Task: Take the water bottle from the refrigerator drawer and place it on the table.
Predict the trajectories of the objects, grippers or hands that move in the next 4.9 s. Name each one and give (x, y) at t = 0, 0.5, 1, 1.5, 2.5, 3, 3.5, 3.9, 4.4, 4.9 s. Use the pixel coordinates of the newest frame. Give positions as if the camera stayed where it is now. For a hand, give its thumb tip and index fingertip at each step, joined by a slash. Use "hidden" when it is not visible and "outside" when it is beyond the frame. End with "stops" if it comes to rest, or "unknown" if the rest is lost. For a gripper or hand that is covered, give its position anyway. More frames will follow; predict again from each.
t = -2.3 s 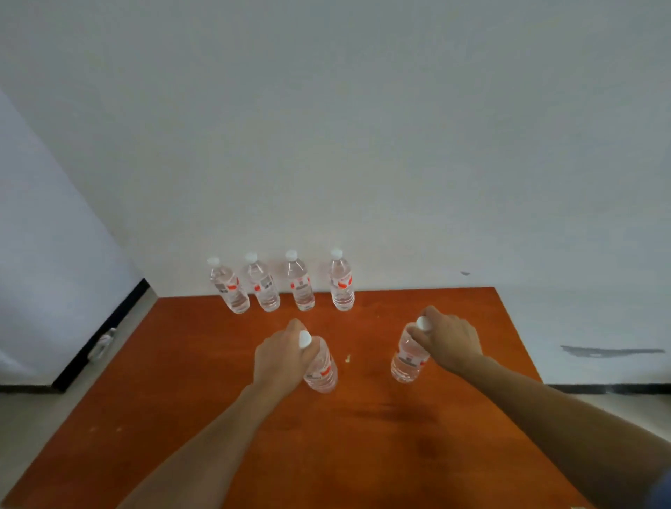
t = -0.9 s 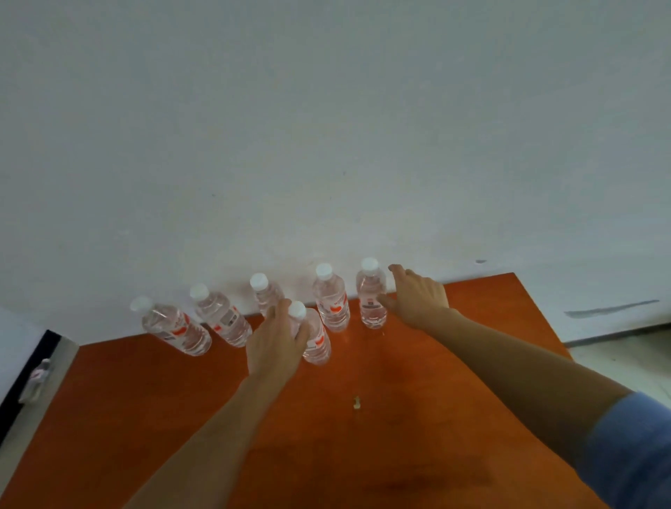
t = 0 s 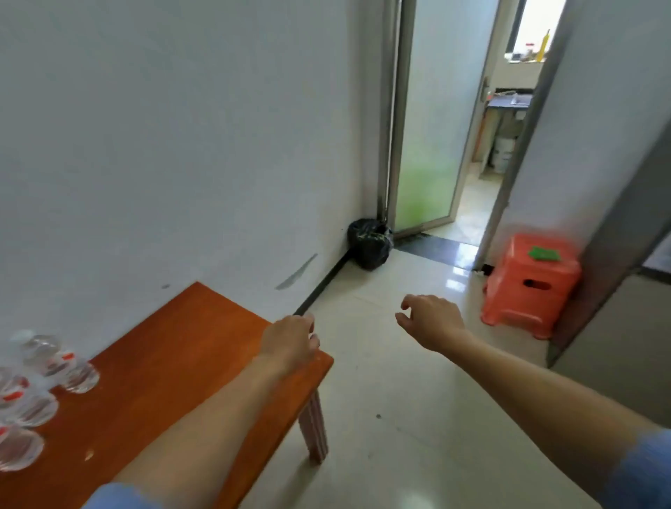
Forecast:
clear water bottle with red label: hidden hidden outside outside outside outside outside outside outside (630, 276)
left hand: (317, 329)/(311, 330) (592, 303)/(579, 300) outside outside outside outside outside outside outside (670, 225)/(647, 229)
right hand: (396, 311)/(402, 303) outside outside outside outside outside outside outside outside outside

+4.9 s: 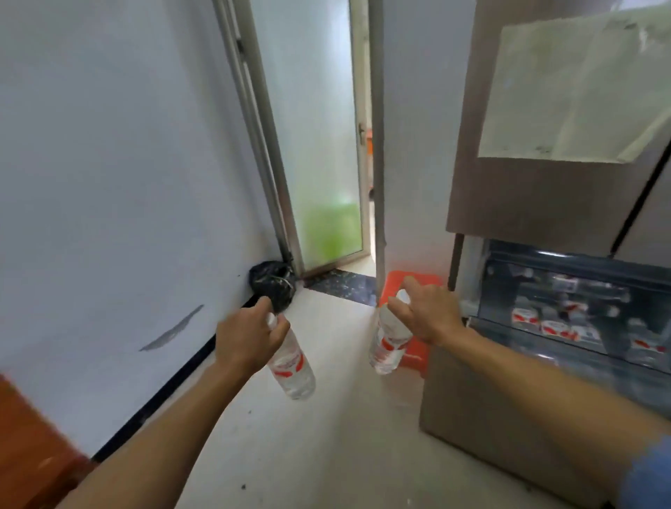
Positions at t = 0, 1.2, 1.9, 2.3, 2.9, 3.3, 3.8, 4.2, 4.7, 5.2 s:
clear water bottle with red label: (289, 360) outside outside outside outside outside hidden hidden hidden hidden
clear water bottle with red label: (391, 337) outside outside outside outside outside hidden hidden hidden hidden
left hand: (284, 314)/(267, 317) outside outside outside outside outside (100, 388)/(98, 389) (260, 341)/(262, 340) (418, 326)/(412, 325) (500, 297)/(494, 297)
right hand: (387, 292)/(402, 289) outside outside outside outside outside (172, 402)/(192, 398) (318, 389)/(333, 395) (494, 378)/(513, 383) (561, 313)/(574, 313)

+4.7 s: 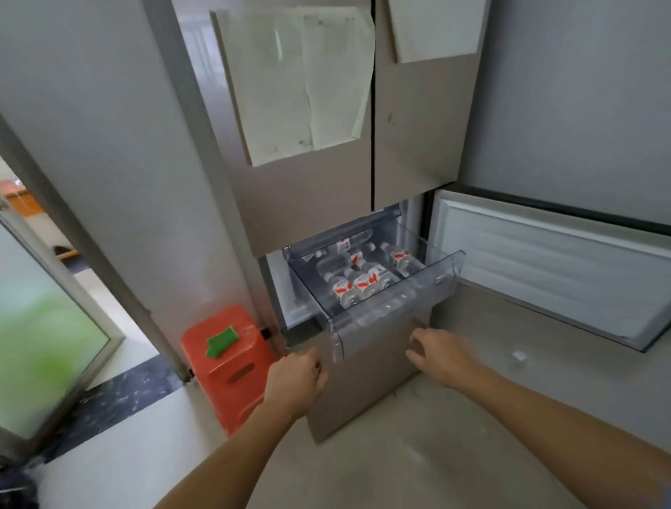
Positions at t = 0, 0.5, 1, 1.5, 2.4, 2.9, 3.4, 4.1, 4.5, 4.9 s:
clear water bottle with red label: (344, 291) (344, 291) (351, 310) (351, 306) (347, 306) (355, 286) (344, 267) outside hidden hidden
clear water bottle with red label: (364, 284) (364, 284) (364, 284) (371, 292) (400, 286) (399, 273) (380, 244) outside hidden hidden
left hand: (324, 366)/(316, 369) (341, 282)/(336, 285) (347, 277)/(334, 296) (342, 284)/(332, 287) (337, 276)/(335, 283) (349, 256)/(341, 264) (313, 244)/(307, 252) outside unknown
right hand: (405, 348)/(412, 339) (381, 264)/(384, 260) (372, 276)/(375, 272) (347, 269)/(351, 267) (404, 252)/(410, 259) (400, 247)/(402, 248) (393, 211)/(395, 216) outside/(183, 504) unknown

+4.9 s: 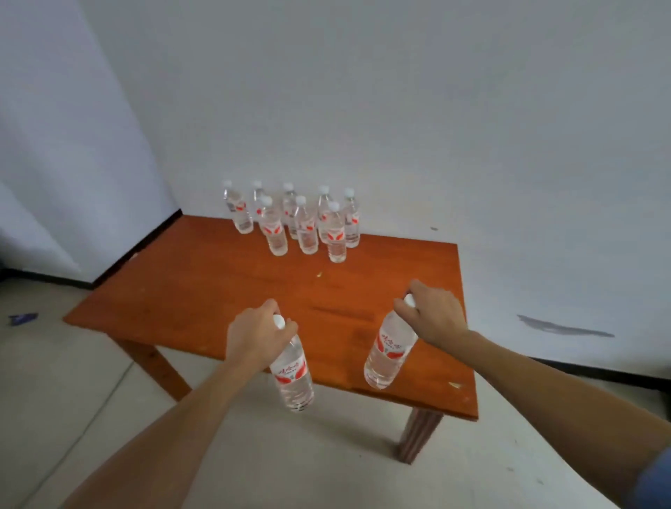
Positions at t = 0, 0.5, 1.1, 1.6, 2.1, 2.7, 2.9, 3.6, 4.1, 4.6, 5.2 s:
clear water bottle with red label: (290, 367) (191, 286) (200, 229) (209, 220) stops
clear water bottle with red label: (391, 346) (270, 279) (243, 225) stops
left hand: (292, 316)/(278, 321) (188, 246)/(176, 247) (197, 204)/(189, 202) (209, 198)/(203, 196) (216, 182)/(217, 180) (348, 311)/(339, 307) (440, 414)/(439, 400) unknown
right hand: (396, 295)/(409, 297) (264, 238)/(275, 242) (232, 196)/(242, 197) (226, 196)/(236, 195) (232, 202)/(243, 199) (364, 366)/(390, 365) outside unknown

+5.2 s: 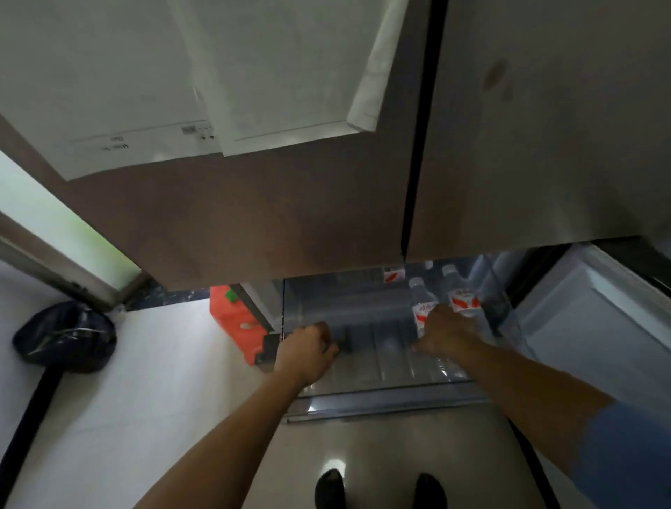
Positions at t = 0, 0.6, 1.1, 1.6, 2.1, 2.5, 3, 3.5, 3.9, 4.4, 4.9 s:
clear water bottle with red label: (427, 318) (385, 349) (381, 365) (365, 366) (321, 350) outside hidden hidden hidden hidden hidden
clear water bottle with red label: (464, 302) (464, 302) (470, 327) (439, 349) (446, 348) outside outside hidden hidden hidden hidden
left hand: (336, 342)/(327, 340) (358, 317)/(351, 333) (344, 332)/(335, 345) (330, 329)/(322, 337) (275, 299)/(265, 306) outside unknown
right hand: (412, 346)/(431, 312) (409, 377)/(386, 333) (428, 292)/(445, 266) (398, 334)/(406, 324) (401, 299)/(409, 287) (167, 409)/(209, 381) outside unknown

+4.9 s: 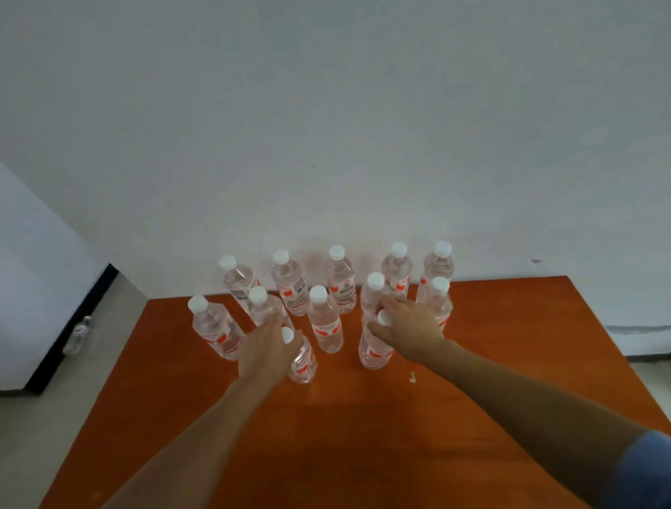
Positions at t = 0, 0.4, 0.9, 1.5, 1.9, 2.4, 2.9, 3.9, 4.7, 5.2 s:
clear water bottle with red label: (300, 357) (282, 351) (276, 352) hidden hidden hidden hidden hidden hidden hidden
clear water bottle with red label: (377, 342) (346, 336) (356, 330) hidden hidden hidden hidden hidden hidden hidden
left hand: (303, 327)/(288, 323) (308, 321)/(301, 305) (409, 362)/(409, 348) outside unknown
right hand: (368, 319)/(378, 309) (355, 316)/(370, 296) (497, 432)/(517, 406) unknown

